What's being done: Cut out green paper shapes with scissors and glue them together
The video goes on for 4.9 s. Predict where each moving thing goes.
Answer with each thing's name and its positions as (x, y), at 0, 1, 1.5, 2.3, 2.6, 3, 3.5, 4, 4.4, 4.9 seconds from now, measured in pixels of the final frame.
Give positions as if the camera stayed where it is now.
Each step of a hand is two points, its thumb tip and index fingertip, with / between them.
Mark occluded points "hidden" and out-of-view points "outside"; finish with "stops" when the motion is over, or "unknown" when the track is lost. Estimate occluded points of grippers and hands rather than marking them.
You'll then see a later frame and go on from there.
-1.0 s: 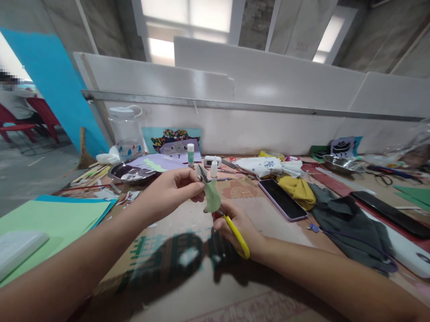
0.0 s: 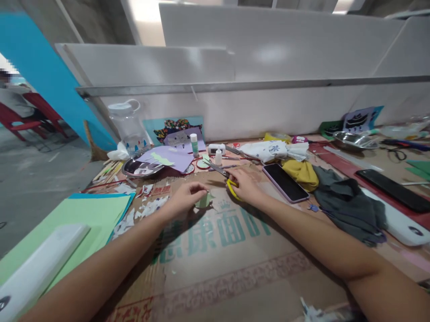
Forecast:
small light green paper cutout: (204, 199) (210, 201) (206, 194) (214, 206) (218, 207) (219, 213) (217, 217) (218, 215) (219, 215) (220, 212)
white glue bottle with yellow label: (218, 158) (218, 158) (218, 158) (225, 150) (229, 190) (236, 203) (231, 216) (226, 206) (224, 208) (229, 195)
left hand: (208, 192)/(208, 193) (209, 197)/(212, 196) (204, 192)/(208, 192) (212, 211)/(212, 213) (214, 208)/(214, 211) (217, 214)/(215, 218) (215, 213)/(216, 215) (215, 213)/(216, 213) (218, 215)/(215, 213) (218, 215)/(223, 211)
right hand: (229, 185)/(223, 173) (217, 193)/(215, 194) (233, 184)/(229, 180) (219, 155)/(219, 154) (221, 198)/(224, 194) (223, 209)/(226, 206) (224, 220)/(222, 218) (221, 211)/(221, 208) (222, 212)/(220, 209) (225, 205)/(222, 192)

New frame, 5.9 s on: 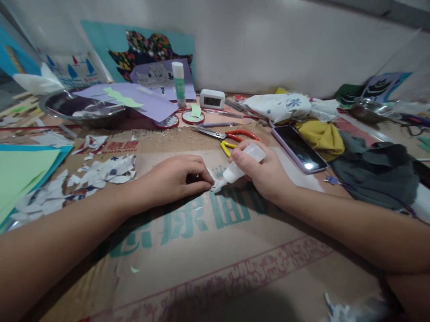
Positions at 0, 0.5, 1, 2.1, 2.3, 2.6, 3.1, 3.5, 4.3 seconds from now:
white glue bottle with yellow label: (241, 164) (235, 166) (235, 166) (234, 166) (243, 158) (246, 146) (248, 162) (238, 166) (233, 166)
right hand: (229, 150)/(235, 160) (222, 152)/(232, 162) (222, 155)/(232, 162) (221, 155)/(232, 162) (236, 146)/(237, 151) (237, 149)/(242, 140) (240, 144)/(234, 167) (229, 155)/(225, 170) (223, 154)/(220, 170)

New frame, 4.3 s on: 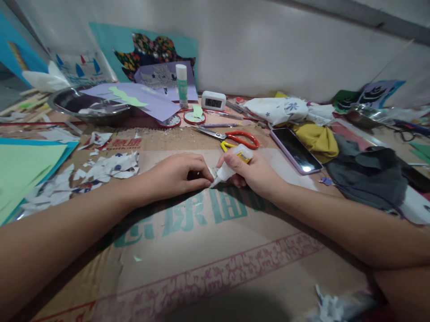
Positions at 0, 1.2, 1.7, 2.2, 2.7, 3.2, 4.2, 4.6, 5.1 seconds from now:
white glue bottle with yellow label: (232, 164) (244, 149) (246, 154) (245, 161) (243, 166) (236, 166) stops
right hand: (223, 152)/(220, 168) (233, 153)/(231, 143) (235, 148)/(237, 151) (232, 156)/(228, 164) (240, 158)/(221, 168) (227, 152)/(221, 170) (222, 155)/(220, 170) (222, 156)/(222, 170) (223, 159)/(225, 173)

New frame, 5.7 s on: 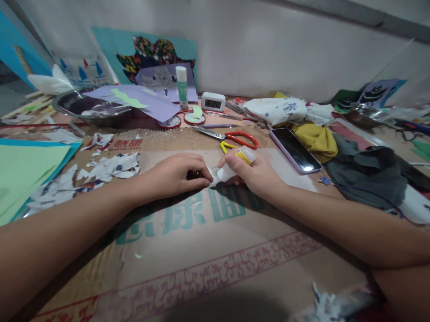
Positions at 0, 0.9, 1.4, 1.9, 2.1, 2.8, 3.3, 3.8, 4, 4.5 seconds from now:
white glue bottle with yellow label: (234, 165) (230, 164) (230, 164) (231, 165) (235, 170) (245, 120) (257, 97) (218, 109) stops
left hand: (209, 182)/(208, 185) (209, 182)/(208, 185) (209, 182)/(208, 185) (209, 182)/(207, 185) (209, 182)/(206, 185) (211, 179)/(214, 177) (212, 182)/(214, 178) (210, 176)/(215, 174) (209, 168)/(215, 172) (200, 155)/(205, 156)
right hand: (222, 154)/(221, 169) (220, 151)/(217, 169) (219, 152)/(217, 169) (219, 155)/(219, 171) (215, 171)/(219, 176) (257, 119)/(241, 119) (247, 109)/(253, 102) (212, 112)/(217, 105) (221, 108)/(226, 100) (209, 175)/(208, 174)

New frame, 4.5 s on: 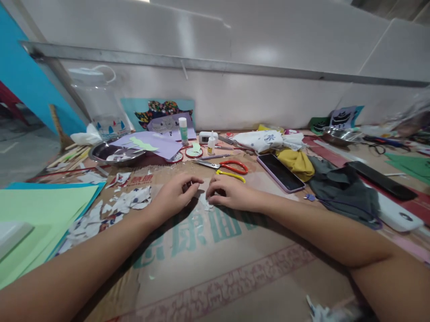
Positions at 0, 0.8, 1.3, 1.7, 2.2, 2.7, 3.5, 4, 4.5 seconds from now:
small light green paper cutout: (204, 200) (212, 194) (211, 200) (210, 199) (210, 198) (206, 195) (205, 195) (206, 201) (206, 200)
left hand: (199, 184)/(204, 184) (207, 189)/(205, 192) (211, 193)/(210, 187) (212, 192)/(210, 184) (209, 191)/(207, 194) (204, 190)/(201, 194) (203, 188)/(200, 192) (205, 194)/(207, 197) (205, 193)/(205, 193)
right hand: (208, 200)/(207, 200) (211, 178)/(216, 178) (211, 181)/(215, 179) (212, 180)/(214, 181) (213, 180)/(214, 181) (207, 187)/(205, 182) (212, 179)/(213, 180) (211, 167)/(215, 169) (159, 157)/(154, 156)

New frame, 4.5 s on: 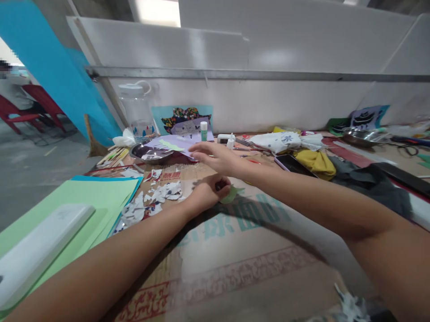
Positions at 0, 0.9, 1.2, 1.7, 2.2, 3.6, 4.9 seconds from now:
small light green paper cutout: (230, 194) (232, 175) (231, 177) (231, 177) (233, 181) (231, 180) (233, 185)
left hand: (229, 188)/(229, 188) (234, 179)/(227, 179) (233, 178)/(226, 181) (231, 176)/(224, 180) (231, 174)/(224, 178) (234, 175)/(224, 178) (230, 175)/(224, 182)
right hand: (192, 155)/(187, 154) (232, 174)/(234, 177) (232, 176)/(233, 178) (232, 177)/(232, 179) (233, 177)/(235, 181) (237, 170)/(232, 170) (233, 182)/(235, 161)

